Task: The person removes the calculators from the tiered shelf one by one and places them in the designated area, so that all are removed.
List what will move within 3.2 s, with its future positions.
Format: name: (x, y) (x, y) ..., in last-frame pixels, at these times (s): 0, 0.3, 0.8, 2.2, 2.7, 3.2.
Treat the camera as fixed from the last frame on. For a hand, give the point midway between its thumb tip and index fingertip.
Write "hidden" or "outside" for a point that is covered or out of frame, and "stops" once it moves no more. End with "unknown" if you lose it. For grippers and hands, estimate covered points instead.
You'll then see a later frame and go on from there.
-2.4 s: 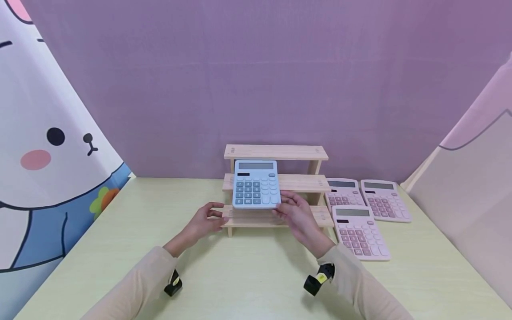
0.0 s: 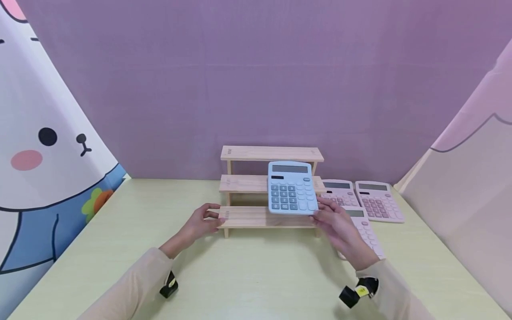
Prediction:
light blue calculator: (292, 188) (304, 190) (326, 193) (370, 209) (379, 215) (393, 220)
right hand: (313, 207) (325, 210) (347, 214) (397, 232) (408, 237) (423, 240)

